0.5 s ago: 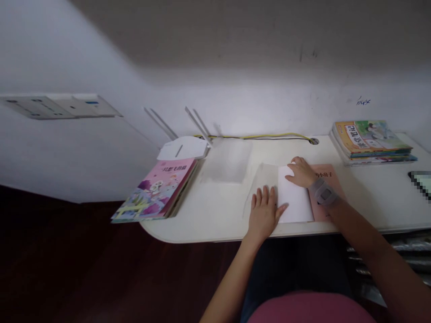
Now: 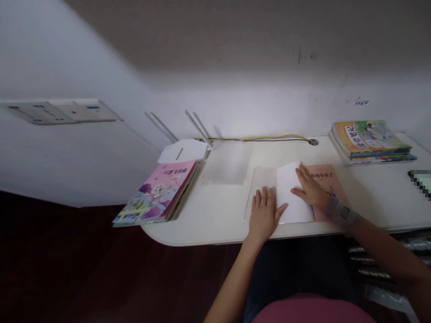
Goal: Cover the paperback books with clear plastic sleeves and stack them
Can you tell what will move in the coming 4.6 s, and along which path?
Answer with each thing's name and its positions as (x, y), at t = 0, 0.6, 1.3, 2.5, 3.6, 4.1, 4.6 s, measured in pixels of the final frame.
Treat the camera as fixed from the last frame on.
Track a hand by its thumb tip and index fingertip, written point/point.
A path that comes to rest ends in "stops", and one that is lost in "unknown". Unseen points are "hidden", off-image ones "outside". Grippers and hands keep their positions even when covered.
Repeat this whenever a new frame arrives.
peach and yellow paperback book: (311, 193) (307, 193) (305, 193) (302, 194) (301, 187) (301, 190) (300, 181)
clear plastic book sleeve: (291, 195) (290, 194) (290, 194) (291, 195) (294, 185) (301, 187) (301, 180)
left hand: (283, 206)/(271, 189) (281, 206)/(270, 189) (278, 208)/(267, 190) (256, 205)/(237, 192) (277, 210)/(254, 177) (280, 189)/(278, 188) (280, 158)/(278, 163)
right hand: (290, 188)/(293, 167) (282, 197)/(289, 173) (289, 186)/(291, 167) (282, 200)/(288, 179) (309, 212)/(299, 205) (326, 192)/(320, 190) (317, 159)/(313, 163)

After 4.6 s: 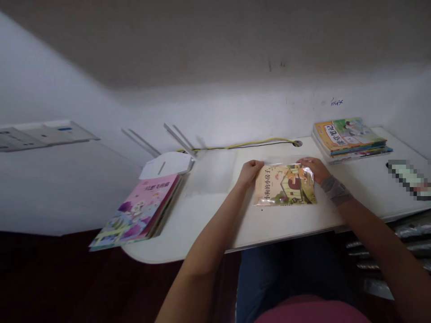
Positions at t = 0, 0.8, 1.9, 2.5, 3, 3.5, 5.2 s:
peach and yellow paperback book: (286, 184) (285, 186) (284, 184) (288, 186) (287, 187) (286, 187) (346, 130)
clear plastic book sleeve: (286, 183) (285, 186) (284, 184) (288, 186) (287, 187) (286, 187) (346, 130)
left hand: (264, 163)/(263, 168) (278, 178)/(270, 169) (264, 167)/(260, 173) (272, 171)/(273, 167) (277, 170)/(272, 170) (265, 172)/(262, 176) (329, 128)/(327, 122)
right hand: (299, 161)/(297, 165) (287, 185)/(287, 172) (304, 162)/(303, 165) (296, 169)/(293, 165) (297, 178)/(297, 167) (296, 178)/(296, 167) (300, 175)/(297, 170)

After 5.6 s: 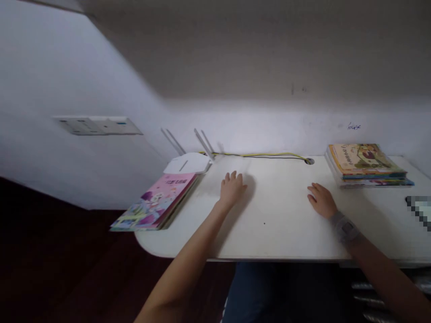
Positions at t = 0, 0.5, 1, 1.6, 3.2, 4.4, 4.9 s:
clear plastic book sleeve: (232, 178) (230, 180) (283, 183) (277, 209) stops
pink paperback book: (157, 200) (157, 200) (157, 200) (157, 200) (151, 202) (251, 199) (270, 208)
left hand: (245, 186)/(244, 177) (229, 184)/(229, 188) (244, 200)/(247, 190) (231, 219)/(232, 209) (171, 207)/(162, 207) (233, 206)/(234, 195) (285, 226)/(290, 215)
right hand: (310, 195)/(307, 189) (308, 194)/(306, 186) (321, 205)/(314, 190) (307, 236)/(306, 217) (305, 229)/(304, 214) stops

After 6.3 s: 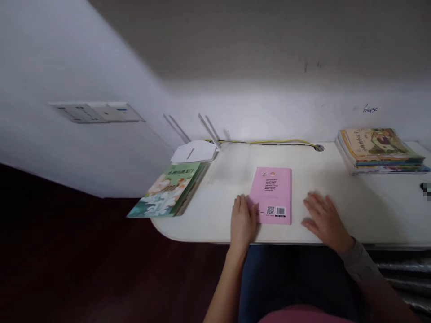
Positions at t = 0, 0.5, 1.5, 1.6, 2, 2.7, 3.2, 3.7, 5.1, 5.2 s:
pink paperback book: (271, 195) (269, 194) (276, 190) (278, 190) (282, 192) (281, 195) (281, 198) (287, 195) (293, 195) (294, 195)
left hand: (254, 206)/(246, 196) (254, 207)/(248, 199) (297, 225)/(296, 202) (299, 220)/(305, 199) (302, 215)/(310, 206) (307, 215)/(314, 207) (307, 221)/(316, 210) (311, 218)/(320, 206) (250, 193)/(245, 180) (252, 194)/(246, 180)
right hand: (304, 219)/(303, 203) (291, 221)/(289, 210) (299, 205)/(298, 217) (308, 205)/(306, 216) (318, 221)/(317, 204) (319, 220)/(322, 200) (317, 221)/(323, 198) (317, 223)/(321, 199) (306, 220)/(305, 200) (307, 220)/(306, 200)

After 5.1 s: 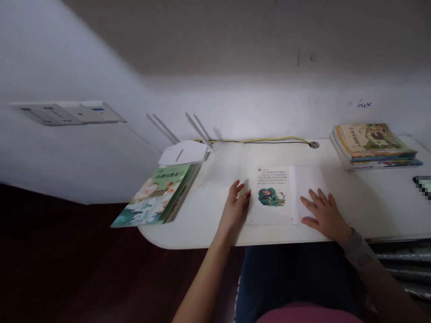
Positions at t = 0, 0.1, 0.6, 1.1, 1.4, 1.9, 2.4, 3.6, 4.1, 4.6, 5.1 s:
clear plastic book sleeve: (286, 195) (287, 195) (299, 193) (296, 195) (297, 197) (297, 195) (298, 194) (299, 197) stops
pink paperback book: (290, 195) (291, 195) (305, 192) (289, 195) (290, 198) (289, 196) (290, 195) (293, 197) stops
left hand: (245, 194)/(239, 181) (247, 196)/(241, 182) (258, 201)/(259, 187) (302, 215)/(296, 193) (308, 214)/(301, 193) (311, 217)/(299, 188) (303, 203)/(296, 193) (318, 210)/(317, 194) (268, 172)/(269, 169) (259, 169)/(261, 163) (260, 172)/(261, 165)
right hand: (303, 219)/(302, 199) (304, 219)/(302, 199) (322, 216)/(318, 198) (318, 210)/(324, 186) (317, 213)/(322, 190) (317, 212)/(323, 188) (317, 212)/(321, 189) (317, 216)/(316, 194) (318, 213)/(317, 195) (315, 214)/(316, 195) (295, 226)/(293, 199)

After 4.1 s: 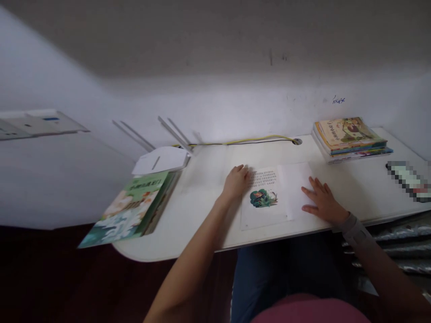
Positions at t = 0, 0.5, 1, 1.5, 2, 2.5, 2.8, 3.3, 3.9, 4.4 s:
pink paperback book: (280, 195) (279, 195) (279, 196) (282, 195) (285, 194) (285, 193) (285, 192) (281, 192) (299, 186) (298, 186)
left hand: (252, 172)/(253, 170) (243, 170)/(244, 163) (244, 173)/(245, 166) (243, 171)/(244, 167) (242, 176)/(244, 169) (247, 185)/(242, 177) (244, 198)/(239, 189) (251, 189)/(251, 189) (237, 201)/(233, 187) (293, 215)/(284, 197)
right hand: (303, 207)/(302, 189) (300, 208)/(301, 190) (281, 222)/(278, 196) (283, 221)/(282, 195) (287, 217)/(287, 193) (287, 217)/(284, 198) (283, 221)/(281, 199) (287, 217)/(284, 194) (324, 185)/(311, 178) (319, 190)/(317, 181)

